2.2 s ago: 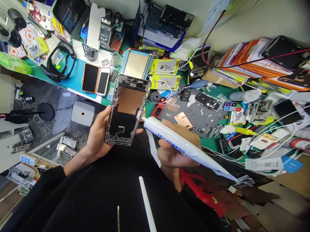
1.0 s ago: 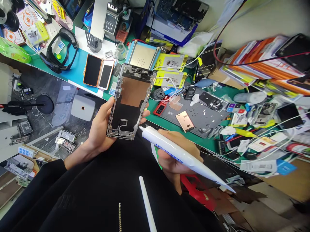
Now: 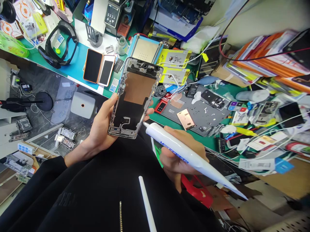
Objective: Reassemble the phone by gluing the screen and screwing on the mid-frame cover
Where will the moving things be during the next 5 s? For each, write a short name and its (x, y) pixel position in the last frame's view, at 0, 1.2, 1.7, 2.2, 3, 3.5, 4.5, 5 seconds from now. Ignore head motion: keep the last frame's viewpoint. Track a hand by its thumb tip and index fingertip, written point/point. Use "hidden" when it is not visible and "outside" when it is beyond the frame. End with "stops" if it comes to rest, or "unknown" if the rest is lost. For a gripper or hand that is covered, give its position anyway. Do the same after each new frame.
phone mid-frame: (135, 99) (131, 94) (130, 95) (129, 95) (134, 99) (136, 100) (141, 102) (142, 103)
white and blue glue tube: (191, 159) (182, 162) (182, 165) (176, 164) (193, 152) (203, 149) (229, 137) (264, 141)
left hand: (117, 91)/(137, 86) (112, 87)/(130, 83) (112, 87)/(132, 82) (112, 88)/(133, 82) (117, 91)/(141, 84) (119, 91)/(143, 86) (130, 91)/(153, 98) (126, 92)/(147, 103)
right hand: (158, 147)/(170, 130) (155, 156)/(154, 141) (158, 150)/(155, 146) (148, 156)/(155, 139) (166, 151)/(164, 133) (166, 146)/(164, 125) (190, 132)/(194, 114) (224, 138)/(219, 115)

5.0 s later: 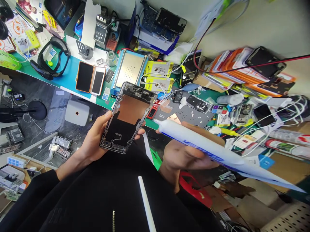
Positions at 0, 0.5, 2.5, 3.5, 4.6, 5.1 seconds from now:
phone mid-frame: (127, 118) (130, 125) (126, 123) (129, 132) (131, 134) (131, 134)
white and blue glue tube: (220, 153) (238, 164) (198, 162) (233, 156) (217, 147) (212, 146)
left hand: (111, 109)/(133, 117) (113, 118)/(132, 124) (112, 114)/(135, 124) (117, 120)/(137, 133) (127, 124)/(131, 137) (126, 125)/(129, 138)
right hand: (193, 150)/(189, 129) (213, 159)/(224, 143) (153, 149)/(174, 130) (188, 146)/(193, 125) (172, 141)/(182, 116) (169, 137)/(176, 116)

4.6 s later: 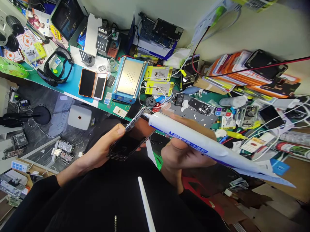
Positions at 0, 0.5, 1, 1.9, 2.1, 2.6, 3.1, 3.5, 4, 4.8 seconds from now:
white and blue glue tube: (213, 148) (209, 148) (215, 142) (207, 139) (209, 139) (204, 137) (217, 144) (228, 151) (227, 150) (217, 145)
left hand: (127, 127)/(132, 140) (127, 128)/(130, 141) (125, 126)/(135, 136) (122, 123)/(139, 130) (122, 122)/(140, 133) (123, 124)/(139, 132) (120, 122)/(141, 134) (121, 123)/(141, 137) (122, 123)/(143, 136) (122, 125)/(140, 134)
right hand: (170, 143)/(179, 119) (168, 139)/(174, 119) (177, 132)/(166, 124) (171, 133)/(166, 122) (169, 135)/(166, 120) (161, 132)/(160, 123) unknown

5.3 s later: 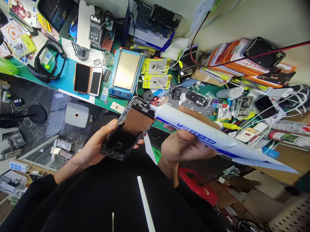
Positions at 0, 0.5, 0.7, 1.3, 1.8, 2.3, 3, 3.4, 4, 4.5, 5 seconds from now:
phone mid-frame: (129, 128) (129, 128) (129, 127) (129, 124) (130, 126) (127, 125) (122, 124) (119, 124) (114, 122) (106, 119) (94, 120)
white and blue glue tube: (218, 138) (218, 138) (220, 138) (219, 135) (221, 135) (217, 136) (200, 139) (185, 144) (164, 151) (134, 158) (112, 162)
left hand: (117, 120)/(137, 130) (117, 118)/(138, 129) (119, 119)/(138, 127) (119, 117)/(136, 124) (120, 117)/(138, 126) (117, 117)/(134, 125) (110, 115)/(129, 124) (108, 115)/(127, 122) (101, 114)/(123, 117) (93, 112)/(115, 111) (82, 113)/(101, 110)
right hand: (181, 132)/(169, 121) (187, 132)/(174, 124) (187, 132)/(175, 123) (187, 130)/(176, 123) (190, 129)/(175, 123) (186, 130)/(174, 124) (166, 135)/(165, 126) (160, 141)/(156, 129) (139, 150)/(142, 137) (118, 159)/(120, 143) (102, 163)/(103, 149)

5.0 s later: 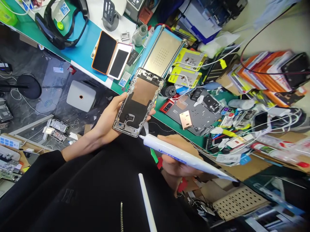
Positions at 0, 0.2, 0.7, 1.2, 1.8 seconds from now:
phone mid-frame: (138, 103) (126, 101) (128, 96) (131, 97) (132, 101)
white and blue glue tube: (186, 158) (195, 150) (171, 145) (152, 144) (174, 148)
left hand: (128, 92)/(149, 92) (118, 92)/(138, 91) (120, 85)/(139, 89) (123, 85)/(140, 97) (124, 91)/(143, 98)
right hand: (163, 156)/(163, 141) (186, 154)/(172, 135) (154, 143)/(147, 132) (129, 143)/(129, 129) (166, 150)/(152, 137)

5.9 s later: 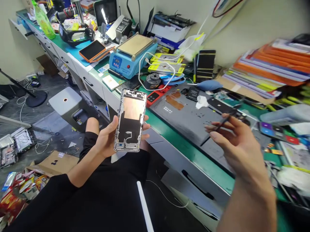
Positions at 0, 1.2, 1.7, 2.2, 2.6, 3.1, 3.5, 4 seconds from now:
phone mid-frame: (130, 121) (120, 145) (112, 150) (104, 152) (105, 154) (104, 160) stops
copper-backed phone screen: hidden (173, 178) (136, 182) (121, 196) (139, 172) (121, 158) (121, 156) (120, 155)
left hand: (118, 113)/(140, 114) (114, 142)/(124, 137) (105, 148)/(117, 142) (97, 151)/(111, 146) (100, 154)/(111, 149) (102, 167)/(106, 161) (103, 164)/(108, 159) (103, 167)/(106, 162)

